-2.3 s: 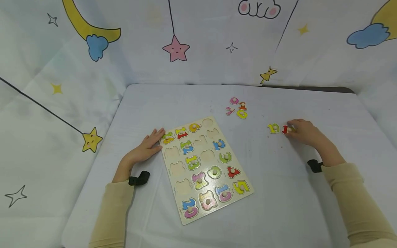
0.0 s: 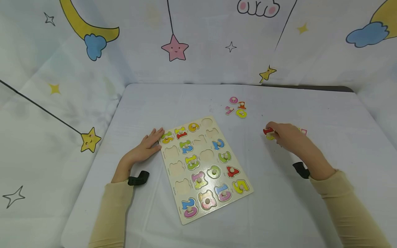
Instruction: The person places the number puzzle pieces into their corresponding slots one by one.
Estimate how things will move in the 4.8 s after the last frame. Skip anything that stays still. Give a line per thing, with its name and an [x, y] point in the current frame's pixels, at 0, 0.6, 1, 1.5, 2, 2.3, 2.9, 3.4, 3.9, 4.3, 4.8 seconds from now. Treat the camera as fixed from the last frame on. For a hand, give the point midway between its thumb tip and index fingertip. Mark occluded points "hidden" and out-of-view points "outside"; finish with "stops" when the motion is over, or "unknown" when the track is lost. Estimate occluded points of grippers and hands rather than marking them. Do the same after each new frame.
red and yellow number 18 puzzle piece: [270, 134] [223, 142] [201, 152] [179, 168] stops
right hand: [271, 134] [224, 142] [201, 153] [178, 167] [176, 168] [176, 167] [177, 165] [176, 168] [187, 163] [238, 134] [301, 127]

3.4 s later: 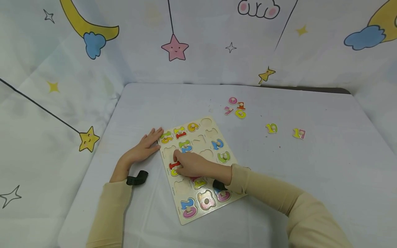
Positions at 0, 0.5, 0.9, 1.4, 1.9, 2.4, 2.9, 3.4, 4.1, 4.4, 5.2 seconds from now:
yellow and pink number 17 puzzle piece: [299, 134] [299, 134] [299, 134] [299, 134] [299, 133] [299, 132] [300, 132] [300, 134] [250, 127] [214, 130] [172, 152]
right hand: [176, 168] [187, 163] [237, 134] [300, 128] [305, 132] [305, 134] [305, 133] [306, 137] [256, 129] [219, 130] [176, 150]

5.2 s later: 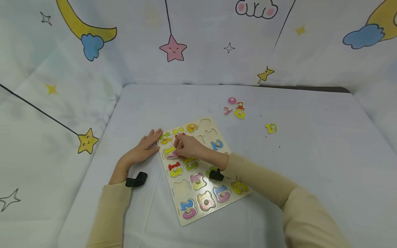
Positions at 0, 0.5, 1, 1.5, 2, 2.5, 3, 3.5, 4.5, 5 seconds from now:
right hand: [175, 151] [174, 150] [172, 150] [173, 153] [174, 154] [222, 134] [269, 126] [273, 129] [281, 131] [268, 128]

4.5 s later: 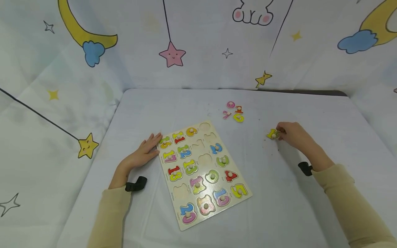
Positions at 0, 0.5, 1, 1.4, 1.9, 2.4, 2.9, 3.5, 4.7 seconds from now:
yellow and green number 19 puzzle piece: [273, 134] [263, 134] [222, 144] [203, 159] [188, 180] [180, 190] stops
right hand: [280, 134] [266, 131] [225, 140] [206, 155] [189, 175] [182, 191] [180, 195] [180, 193] [229, 129]

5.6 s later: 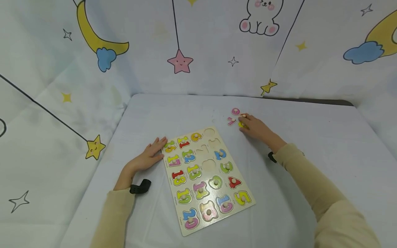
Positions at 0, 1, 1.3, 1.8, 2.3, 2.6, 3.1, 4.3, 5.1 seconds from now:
yellow number 8 puzzle piece: [242, 125] [249, 127] [250, 127] [247, 131] [226, 142] [217, 149] [209, 161] [208, 165] [207, 165]
right hand: [241, 124] [253, 127] [254, 129] [249, 131] [228, 139] [219, 147] [210, 158] [209, 164] [210, 168]

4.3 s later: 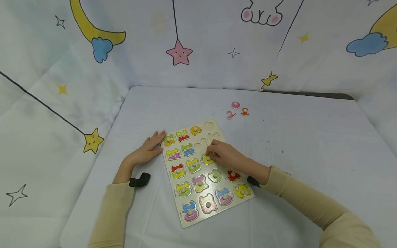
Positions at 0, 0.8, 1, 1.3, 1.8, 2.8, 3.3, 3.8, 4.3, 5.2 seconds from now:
pink number 7 puzzle piece: [231, 114] [231, 114] [231, 114] [231, 114] [231, 114] [231, 114] [228, 115] [228, 116] [227, 117] [226, 122]
right hand: [209, 158] [209, 162] [210, 162] [214, 162] [228, 146] [229, 117] [230, 117] [229, 116] [228, 116] [227, 121]

